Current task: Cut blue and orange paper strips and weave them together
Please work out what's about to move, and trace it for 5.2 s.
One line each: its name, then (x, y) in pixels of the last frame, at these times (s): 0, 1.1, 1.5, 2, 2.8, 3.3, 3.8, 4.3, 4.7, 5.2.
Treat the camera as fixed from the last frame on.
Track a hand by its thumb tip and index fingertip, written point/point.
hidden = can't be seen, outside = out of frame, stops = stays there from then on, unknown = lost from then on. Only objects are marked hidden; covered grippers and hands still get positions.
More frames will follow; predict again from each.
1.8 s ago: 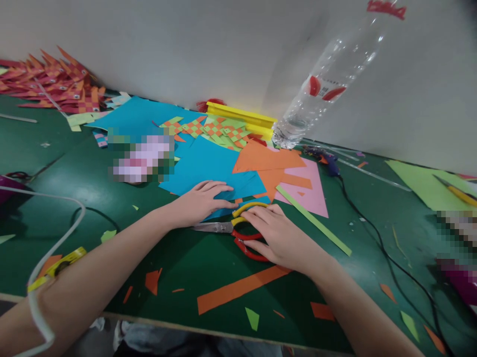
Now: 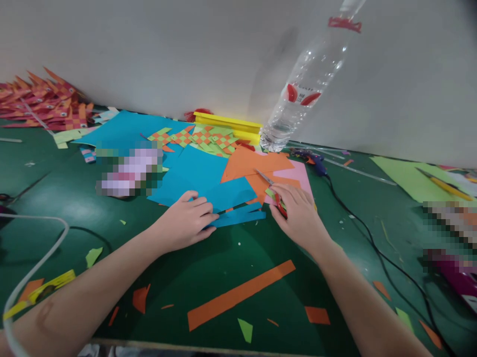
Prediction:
blue paper sheet: (201, 180) (202, 180) (201, 180) (199, 172) (192, 175) (189, 177) stops
blue paper strip: (237, 213) (217, 229) (214, 233) (216, 239) (221, 251) (218, 252) (218, 252) (218, 252) (217, 261) (229, 252)
blue paper strip: (238, 219) (222, 225) (218, 225) (211, 231) (215, 234) (219, 235) (219, 235) (219, 235) (222, 262) hidden
orange paper strip: hidden hidden hidden (211, 211) (211, 211) (217, 206) (219, 215) (228, 203) (217, 237) (216, 239)
orange paper strip: hidden hidden hidden (228, 203) (228, 203) (228, 203) (228, 203) (226, 227) (229, 230) (226, 242)
left hand: (216, 225)/(218, 218) (210, 210)/(206, 212) (210, 213)/(208, 202) (195, 193)/(190, 199) (191, 192)/(194, 186) (213, 211)/(216, 203) (219, 221)/(217, 219) (222, 228)/(225, 225) (224, 229)/(228, 223) (219, 222)/(227, 217)
right hand: (274, 204)/(269, 189) (266, 213)/(256, 202) (256, 232)/(244, 219) (257, 231)/(250, 224) (260, 229)/(254, 226) (255, 234)/(246, 217) (256, 231)/(246, 216) (253, 228)/(244, 212) (240, 243)/(231, 219) (232, 262)/(222, 235)

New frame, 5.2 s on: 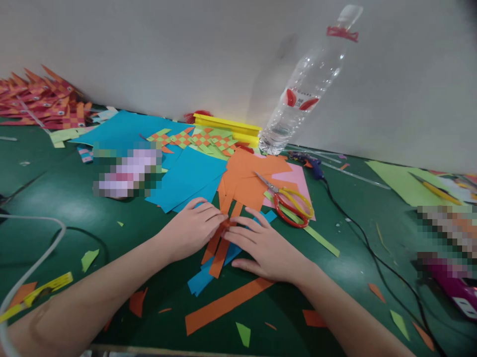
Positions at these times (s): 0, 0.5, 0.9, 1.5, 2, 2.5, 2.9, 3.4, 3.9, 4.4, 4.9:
orange paper strip: (215, 241) (212, 248) (222, 218) (222, 223) (219, 226) (219, 224) (216, 213) (216, 211) stops
orange paper strip: (224, 245) (222, 250) (223, 249) (222, 248) (223, 232) (223, 231) (219, 234) (204, 246) (199, 255) stops
left hand: (218, 224)/(226, 220) (224, 233)/(224, 229) (225, 247)/(223, 245) (222, 259)/(196, 263) (225, 247)/(225, 239) (223, 249)/(226, 241) (223, 248)/(203, 253) (220, 231)/(219, 213) (221, 228)/(211, 222) stops
right hand: (231, 265)/(221, 238) (235, 246)/(229, 225) (236, 244)/(230, 225) (236, 244)/(230, 225) (237, 244)/(229, 226) (246, 232)/(244, 228) (309, 189)/(314, 199) (296, 193)/(295, 196) (235, 247)/(236, 232) (238, 240)/(238, 228) (262, 215)/(263, 215)

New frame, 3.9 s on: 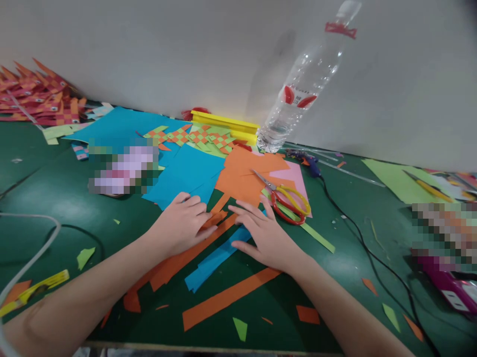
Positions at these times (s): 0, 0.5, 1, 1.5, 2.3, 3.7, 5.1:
blue paper strip: hidden hidden hidden hidden (220, 254) (227, 200) (209, 190)
blue paper strip: (224, 250) (224, 250) (224, 250) (224, 250) (224, 250) (219, 237) (218, 237)
blue paper strip: (227, 253) (227, 253) (227, 253) (227, 253) (227, 253) (222, 241) (220, 241)
orange paper strip: (217, 208) (217, 208) (218, 208) (217, 220) (213, 222) (202, 213) (202, 213)
orange paper strip: (196, 252) (196, 252) (196, 252) (196, 248) (208, 233) (198, 225) (198, 225)
orange paper strip: (215, 219) (215, 219) (215, 219) (220, 223) (214, 226) (198, 218) (198, 218)
left hand: (218, 225)/(209, 220) (218, 225)/(207, 222) (216, 224)/(208, 221) (214, 223)/(217, 219) (212, 239)/(213, 218) (203, 207)/(202, 215) (201, 190)/(202, 192)
right hand: (232, 244)/(234, 229) (235, 237)/(236, 225) (259, 212)/(260, 213) (247, 228)/(240, 212) (243, 238)/(235, 219) (258, 225)/(249, 213) (221, 203)/(217, 193)

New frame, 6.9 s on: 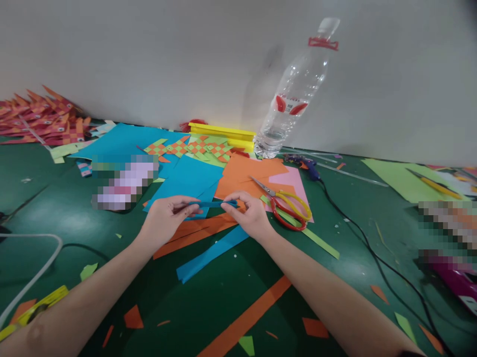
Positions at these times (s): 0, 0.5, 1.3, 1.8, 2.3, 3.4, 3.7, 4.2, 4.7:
blue paper strip: (210, 204) (210, 201) (211, 199) (227, 189) stops
orange paper strip: (198, 225) (198, 225) (198, 225) (197, 222) (202, 199) (205, 204) (208, 207) stops
wide orange paper strip: (245, 320) (245, 320) (245, 320) (245, 320) (245, 320) (253, 325) (253, 328) (258, 329) (260, 328)
left hand: (201, 205)/(200, 204) (198, 202)/(197, 202) (196, 202)/(196, 194) (206, 222)/(201, 220) (198, 205)/(194, 209) (201, 203)/(210, 204) (204, 203)/(210, 207) (208, 211)/(203, 217) (209, 215)/(199, 218)
right hand: (223, 204)/(224, 204) (226, 201)/(225, 201) (228, 198)/(227, 197) (239, 189)/(235, 187) (218, 219)/(213, 206) (207, 226)/(207, 209) (204, 232)/(208, 220) (198, 245)/(203, 228) (197, 248)/(202, 228)

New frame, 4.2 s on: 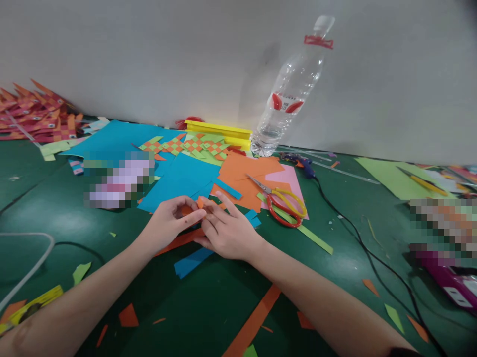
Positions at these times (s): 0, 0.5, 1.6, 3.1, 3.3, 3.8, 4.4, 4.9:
orange paper strip: (200, 203) (201, 205) (206, 204) (206, 199) (206, 198) (206, 199) (220, 183) (223, 188)
left hand: (204, 209)/(199, 214) (205, 212)/(196, 215) (198, 205)/(197, 206) (192, 200)/(192, 199) (193, 200)/(193, 200) (191, 197)/(191, 201) (192, 199)/(189, 188) (225, 273)/(227, 256)
right hand: (194, 242)/(199, 225) (193, 246)/(198, 226) (213, 208)/(214, 202) (223, 197)/(222, 196) (223, 196)/(224, 195) (222, 197)/(224, 197) (233, 187)/(235, 187) (225, 204)/(230, 204)

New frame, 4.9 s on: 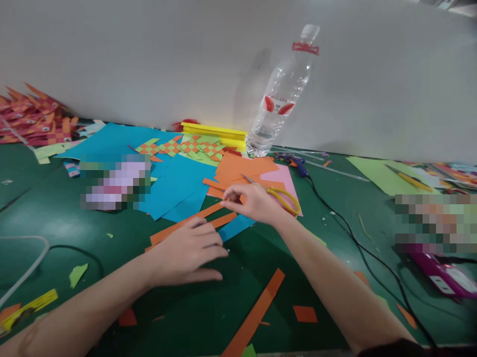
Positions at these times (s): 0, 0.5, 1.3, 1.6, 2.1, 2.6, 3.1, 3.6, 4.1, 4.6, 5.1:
blue paper strip: (230, 229) (230, 229) (230, 229) (227, 228) (216, 224) (203, 200) (206, 208) (206, 200) (207, 200) (205, 202) (205, 204)
wide orange paper strip: (255, 316) (255, 316) (203, 264) (211, 248) (213, 236) (207, 236) stops
left hand: (221, 269)/(224, 253) (234, 314)/(244, 284) (219, 260)/(227, 246) (214, 252)/(215, 242) (208, 236)/(213, 222) (192, 206)/(194, 209) (203, 215)/(209, 212) (195, 209)/(203, 201) (203, 210)/(200, 197) (200, 207)/(198, 210) (197, 207)/(198, 208)
right hand: (221, 202)/(226, 202) (222, 204)/(221, 207) (234, 246)/(227, 231) (233, 237)/(227, 229) (230, 222)/(225, 217) (232, 197)/(234, 193) (210, 204)/(213, 206) (214, 204)/(219, 182) (215, 199)/(219, 194) (214, 203)/(220, 196) (212, 205)/(214, 202)

